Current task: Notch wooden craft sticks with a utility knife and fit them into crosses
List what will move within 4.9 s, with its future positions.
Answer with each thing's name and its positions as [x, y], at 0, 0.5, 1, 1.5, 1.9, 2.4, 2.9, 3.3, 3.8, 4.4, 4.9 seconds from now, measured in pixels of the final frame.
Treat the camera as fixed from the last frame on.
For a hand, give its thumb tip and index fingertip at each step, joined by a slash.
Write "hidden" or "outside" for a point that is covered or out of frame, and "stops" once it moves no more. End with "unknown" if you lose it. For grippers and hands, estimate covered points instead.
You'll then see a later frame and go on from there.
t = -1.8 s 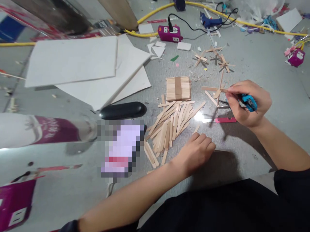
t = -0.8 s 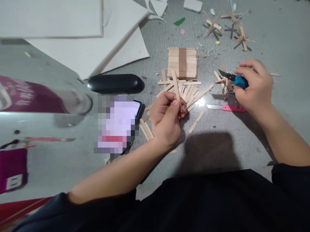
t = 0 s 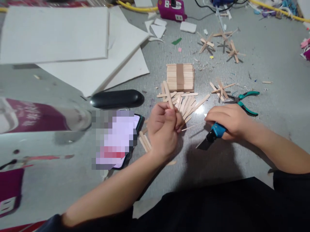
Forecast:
blue utility knife: [217, 131] [229, 111] [226, 118] [221, 124] [222, 122] [220, 126] [219, 125] [218, 127] [216, 127] [215, 130] [212, 133]
notched wooden craft stick: [169, 97] [199, 113] [201, 113] [201, 112] [200, 113] [200, 114] [200, 116] [199, 118] stops
notched wooden craft stick: [198, 131] [209, 96] [206, 97] [206, 98] [207, 100] [204, 104] [204, 104] [204, 105] [205, 105] [204, 109] [201, 115]
left hand: [173, 106]/[173, 113] [198, 119]/[194, 123] [199, 120]/[196, 123] [197, 119]/[195, 123] [199, 119]/[195, 123] [198, 119]/[197, 124] [198, 121]/[197, 126] [197, 121]/[195, 127] [195, 121]/[195, 127] [196, 121]/[195, 129] [199, 121]/[197, 127]
right hand: [212, 125]/[205, 125] [217, 108]/[217, 109] [216, 110]/[213, 112] [216, 112]/[211, 110] [215, 114]/[211, 111] [214, 116]/[212, 115] [212, 116]/[209, 113] [213, 119]/[206, 112] [212, 118]/[206, 111] [211, 123]/[204, 114] [210, 128]/[201, 119]

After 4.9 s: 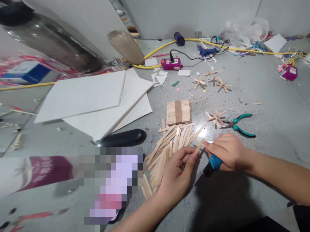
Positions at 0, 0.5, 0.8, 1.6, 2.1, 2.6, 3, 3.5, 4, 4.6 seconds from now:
blue utility knife: [214, 163] [211, 172] [210, 174] [211, 166] [218, 158] [220, 157] [219, 164] [217, 162] [214, 149] [217, 149]
notched wooden craft stick: [200, 146] [196, 150] [195, 150] [191, 148] [194, 146] [199, 144] [196, 149] [197, 148] [196, 141] [193, 143]
left hand: [199, 152]/[199, 157] [198, 153]/[197, 160] [195, 154]/[194, 161] [201, 149]/[195, 156] [206, 150]/[199, 153] [198, 153]/[198, 148] [202, 153]/[199, 150] [204, 155]/[197, 150] [207, 153]/[197, 143] [203, 152]/[197, 146]
right hand: [211, 157]/[201, 149] [207, 163]/[197, 154] [207, 162]/[198, 155] [205, 157]/[198, 150] [208, 156]/[203, 150] [208, 152]/[206, 148] [209, 156]/[203, 155] [208, 157]/[205, 153] [209, 147]/[205, 143] [211, 150]/[202, 142]

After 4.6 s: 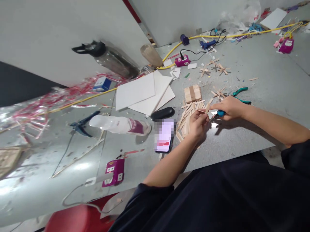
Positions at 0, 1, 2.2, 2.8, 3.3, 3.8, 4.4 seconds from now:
blue utility knife: [220, 114] [231, 125] [233, 130] [236, 121] [232, 134] [233, 134] [234, 130]
notched wooden craft stick: [207, 111] [218, 123] [218, 127] [218, 124] [222, 126] [223, 125] [223, 121]
notched wooden craft stick: [202, 111] hidden [222, 128] [221, 122] [218, 127] [219, 126] [219, 122]
left hand: [208, 113]/[205, 112] [221, 123]/[219, 119] [220, 128]/[221, 129] [217, 124]/[217, 132] [222, 129]/[218, 141] [223, 127]/[217, 144] [223, 126]/[218, 142]
right hand: [215, 116]/[208, 110] [225, 123]/[223, 123] [228, 126]/[227, 126] [226, 121]/[228, 121] [227, 126]/[227, 129] [228, 125]/[229, 130] [227, 122]/[231, 128]

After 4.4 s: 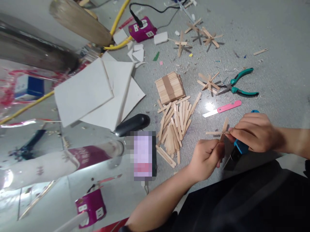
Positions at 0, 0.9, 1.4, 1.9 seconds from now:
blue utility knife: [241, 146] [252, 121] [249, 127] [246, 138]
notched wooden craft stick: [217, 133] [226, 110] [223, 114] [221, 121]
left hand: [224, 141]/[218, 162] [222, 148]/[218, 165] [221, 144]/[226, 163] [221, 145]/[226, 163]
right hand: [229, 135]/[235, 139] [229, 122]/[231, 122] [229, 126]/[231, 129] [227, 131]/[228, 132]

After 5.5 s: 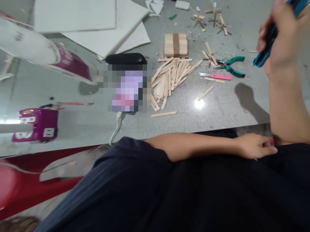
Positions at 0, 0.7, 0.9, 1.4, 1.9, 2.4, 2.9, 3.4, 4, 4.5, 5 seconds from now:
blue utility knife: hidden [222, 90] [226, 91] [217, 86] [212, 86] [215, 93] [215, 96] stops
notched wooden craft stick: [205, 93] [200, 95] [202, 90] [194, 81] [194, 76] [197, 85] [196, 86] [198, 89] stops
left hand: [277, 149]/[265, 154] [193, 95]/[189, 100] [195, 93]/[193, 99] [196, 82]/[194, 90] [196, 75]/[195, 85] [190, 83]/[193, 89] [191, 83]/[194, 86] [194, 88]/[197, 89] [195, 90]/[200, 91] stops

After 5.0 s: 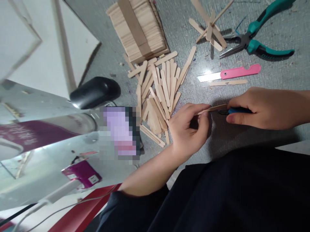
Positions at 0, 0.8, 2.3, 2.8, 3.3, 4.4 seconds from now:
blue utility knife: [236, 111] [235, 106] [252, 76] stops
pink-handled knife: [230, 73] [230, 73] [233, 108] [231, 108] stops
notched wooden craft stick: [212, 109] [199, 108] [205, 98] [202, 98] [204, 101] [208, 105]
left hand: [207, 111]/[212, 108] [193, 108]/[196, 107] [195, 104]/[206, 103] [195, 104]/[204, 102] [209, 112]/[208, 102] [212, 111]/[206, 103]
right hand: [221, 123]/[235, 123] [233, 104]/[228, 95] [232, 111]/[230, 115] [225, 111]/[227, 115] [217, 114]/[228, 115] [221, 115]/[229, 118]

